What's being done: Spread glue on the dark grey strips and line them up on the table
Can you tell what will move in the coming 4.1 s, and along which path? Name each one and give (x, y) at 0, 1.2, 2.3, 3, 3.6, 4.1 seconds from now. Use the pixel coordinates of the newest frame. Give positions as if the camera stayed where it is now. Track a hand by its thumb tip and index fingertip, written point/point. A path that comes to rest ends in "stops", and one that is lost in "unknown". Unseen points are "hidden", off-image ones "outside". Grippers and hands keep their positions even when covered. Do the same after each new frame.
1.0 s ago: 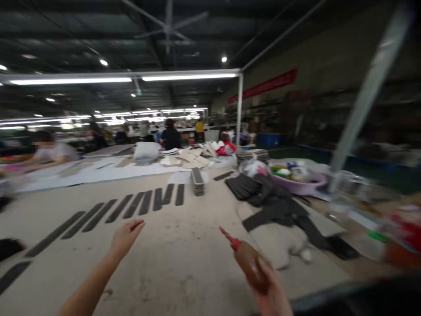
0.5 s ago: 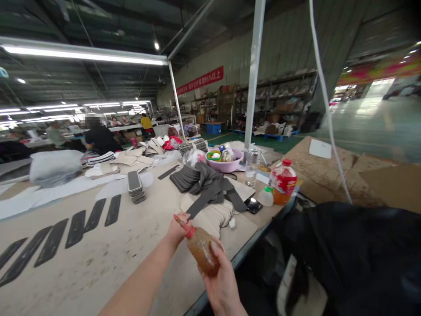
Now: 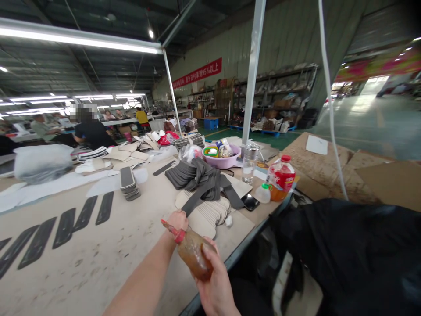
glue bottle with red nozzle: (194, 253) outside (165, 268) outside (160, 290) outside
dark grey strip: (194, 201) outside outside outside outside outside
left hand: (184, 218)/(187, 219) outside outside outside outside outside
right hand: (206, 247)/(206, 241) outside (166, 270)/(173, 257) outside (162, 291)/(167, 275) outside/(132, 307)

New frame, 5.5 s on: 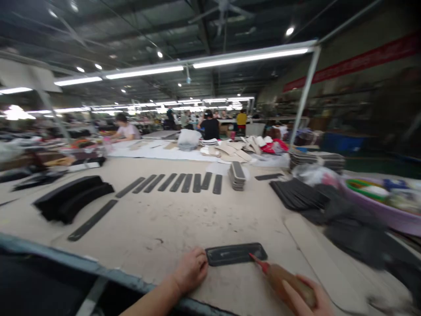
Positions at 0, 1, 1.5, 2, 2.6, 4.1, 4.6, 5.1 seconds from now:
glue bottle with red nozzle: hidden hidden (286, 261) (369, 292) (387, 300) hidden hidden (261, 276)
dark grey strip: (236, 254) (106, 217) hidden hidden hidden (106, 219) stops
left hand: (203, 263)/(205, 267) (87, 242)/(89, 244) unknown

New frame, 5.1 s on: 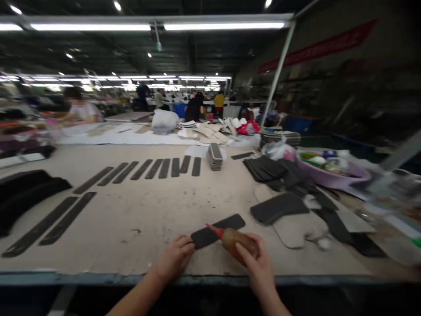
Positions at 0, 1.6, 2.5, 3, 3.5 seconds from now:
glue bottle with red nozzle: (238, 245) hidden (235, 255) (227, 251) (240, 252)

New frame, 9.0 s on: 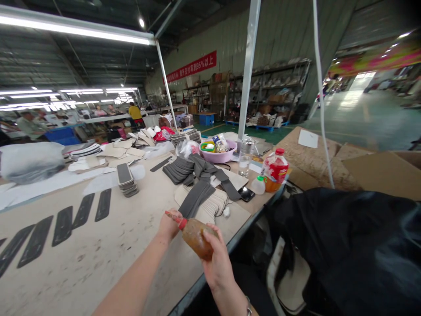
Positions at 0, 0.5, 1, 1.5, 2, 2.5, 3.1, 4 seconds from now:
glue bottle with red nozzle: (198, 238) (193, 246) (166, 273) outside outside (166, 268) outside (149, 300)
dark grey strip: (191, 202) (142, 255) outside outside outside stops
dark grey strip: hidden hidden (133, 268) (125, 279) stops
left hand: (182, 219)/(182, 221) (120, 277)/(124, 278) outside outside outside outside outside outside
right hand: (207, 232)/(211, 228) (198, 241)/(204, 233) (166, 268)/(178, 252) outside outside (167, 270)/(171, 257) outside (153, 304)/(155, 286)

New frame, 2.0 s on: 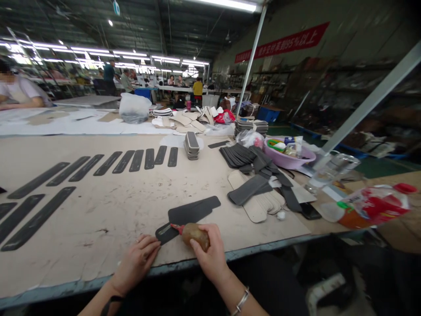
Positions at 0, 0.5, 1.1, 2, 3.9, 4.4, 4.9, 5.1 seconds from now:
glue bottle with red nozzle: (195, 236) (224, 219) (190, 242) (212, 231) hidden hidden (223, 221) (225, 220)
dark grey strip: (184, 222) (190, 222) (183, 224) (198, 222) outside (34, 220) (91, 199) (91, 199)
left hand: (157, 249)/(162, 247) (158, 247)/(162, 245) (158, 249)/(162, 248) (159, 247)/(162, 244) outside/(1, 215) (43, 246)/(47, 251) (115, 210)/(118, 210) (167, 216)/(169, 215)
right hand: (196, 241)/(199, 231) (224, 221)/(230, 214) (192, 246)/(194, 235) (214, 235)/(217, 226) unknown

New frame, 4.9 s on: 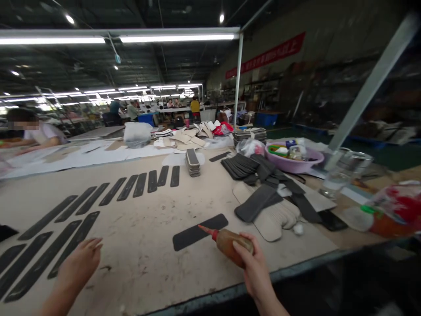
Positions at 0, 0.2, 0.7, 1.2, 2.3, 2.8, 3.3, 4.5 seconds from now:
glue bottle with red nozzle: (232, 246) (234, 244) (214, 250) (227, 235) (212, 255) (241, 236) (233, 233) (245, 237)
dark grey strip: (200, 232) (201, 230) (206, 232) (204, 232) (205, 232) (205, 232) (206, 230) (187, 238)
left hand: (119, 242)/(123, 241) (173, 243)/(175, 242) (180, 254)/(182, 252) (183, 256)/(184, 253) (182, 256)/(186, 254) (183, 255)/(185, 253) (184, 254)/(185, 252) (157, 246)/(161, 249)
right hand: (237, 243)/(242, 235) (237, 240)/(242, 235) (215, 256)/(219, 244) (229, 238)/(232, 230) (214, 261)/(216, 248) (242, 239)/(244, 231) (234, 239)/(237, 230) (244, 236)/(252, 232)

